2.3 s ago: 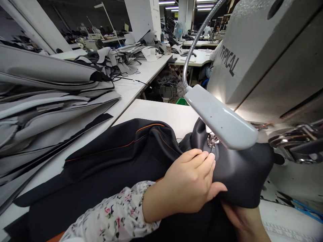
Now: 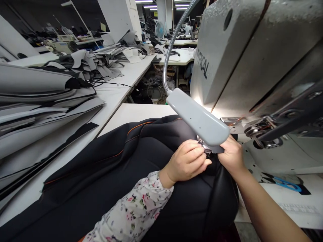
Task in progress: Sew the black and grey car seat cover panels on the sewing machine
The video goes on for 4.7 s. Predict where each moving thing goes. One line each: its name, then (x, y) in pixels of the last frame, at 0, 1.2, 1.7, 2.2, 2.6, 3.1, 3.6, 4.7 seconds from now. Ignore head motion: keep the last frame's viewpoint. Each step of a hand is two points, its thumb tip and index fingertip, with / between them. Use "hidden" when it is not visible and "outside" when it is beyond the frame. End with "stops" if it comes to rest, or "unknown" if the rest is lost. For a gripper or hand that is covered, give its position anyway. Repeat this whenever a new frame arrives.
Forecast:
black seat cover with orange trim: (146, 171) (154, 176) (199, 168) (197, 165) (196, 169) (202, 167) stops
left hand: (210, 163)/(208, 157) (74, 207)/(106, 183) (186, 162)/(180, 165) (188, 130)/(190, 130) (188, 169)/(197, 157) (196, 160)/(203, 151) (198, 159)/(204, 151) (197, 155)/(202, 155)

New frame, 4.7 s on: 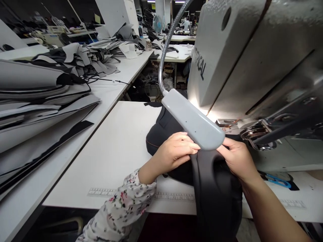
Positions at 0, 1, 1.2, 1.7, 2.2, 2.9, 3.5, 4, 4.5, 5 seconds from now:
black seat cover with orange trim: (199, 165) (202, 162) (203, 160) (196, 163) (193, 158) (197, 163) (200, 165) (190, 170) (187, 171) (202, 170)
blue-handled scissors: (276, 180) (263, 176) (275, 177) hidden hidden (261, 168) (256, 160) (314, 185) (297, 178) (297, 178)
left hand: (194, 154)/(199, 155) (225, 160)/(223, 149) (223, 158)/(224, 143) (223, 163)/(221, 146) (220, 165)/(219, 158) (220, 170)/(227, 149) (223, 191)/(239, 184) (173, 171)/(177, 181) (154, 142)/(154, 146) (188, 171)/(201, 162)
right hand: (212, 142)/(207, 137) (278, 187)/(263, 173) (277, 181)/(260, 173) (239, 149)/(231, 136) (230, 153)/(221, 154) (247, 164)/(243, 149) (242, 160)/(238, 151) (310, 186)/(311, 183) (227, 165)/(223, 145) (228, 148)/(223, 137)

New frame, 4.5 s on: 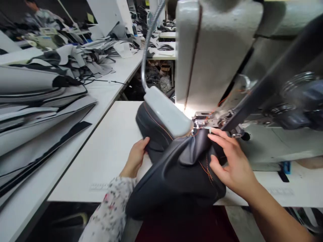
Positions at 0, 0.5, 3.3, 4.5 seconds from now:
black seat cover with orange trim: (179, 165) (193, 163) hidden (189, 159)
left hand: (149, 140)/(150, 143) (179, 164)/(192, 155) (159, 133)/(159, 129) (172, 150)/(186, 151)
right hand: (215, 157)/(210, 138) (219, 142)/(213, 132) unknown

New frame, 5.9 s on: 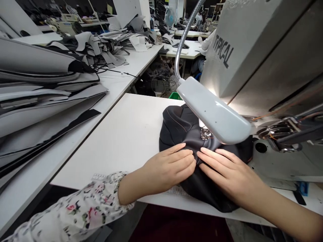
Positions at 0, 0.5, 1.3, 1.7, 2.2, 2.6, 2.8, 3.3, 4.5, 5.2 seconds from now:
black seat cover with orange trim: (204, 155) (200, 151) (217, 160) (207, 160) (205, 162) (205, 164) (205, 163) (203, 159) (206, 153) (202, 161)
left hand: (188, 170)/(193, 169) (204, 181)/(196, 193) (200, 178)/(197, 174) (205, 192)/(200, 185) (194, 160)/(204, 159) (188, 157)/(203, 159) (185, 153)/(204, 158) (188, 145)/(205, 153) unknown
right hand: (214, 174)/(201, 169) (201, 175)/(190, 167) (252, 147)/(260, 152) (224, 164)/(209, 157) (224, 161)/(210, 155) (228, 159)/(212, 155) (229, 156)/(212, 152) (222, 156)/(212, 151) (207, 170)/(192, 165) (230, 168)/(216, 171)

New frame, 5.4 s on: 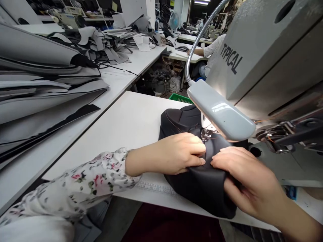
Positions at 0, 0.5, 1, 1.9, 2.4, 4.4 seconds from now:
black seat cover with orange trim: (202, 161) (200, 159) (201, 156) (196, 157) (198, 154) (203, 148)
left hand: (196, 165)/(203, 164) (193, 164)/(203, 164) (191, 161)/(200, 162) (194, 154)/(200, 161) (205, 155)/(202, 155) (216, 146)/(203, 147)
right hand: (228, 172)/(215, 173) (220, 186)/(203, 176) (223, 183)/(205, 171) (222, 165)/(205, 157) (227, 155)/(209, 150) unknown

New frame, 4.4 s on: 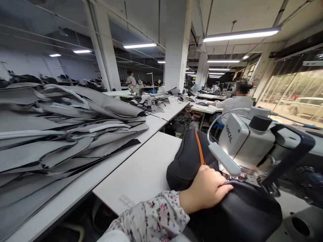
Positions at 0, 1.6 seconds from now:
left hand: (234, 191)/(222, 191) (211, 197)/(225, 196)

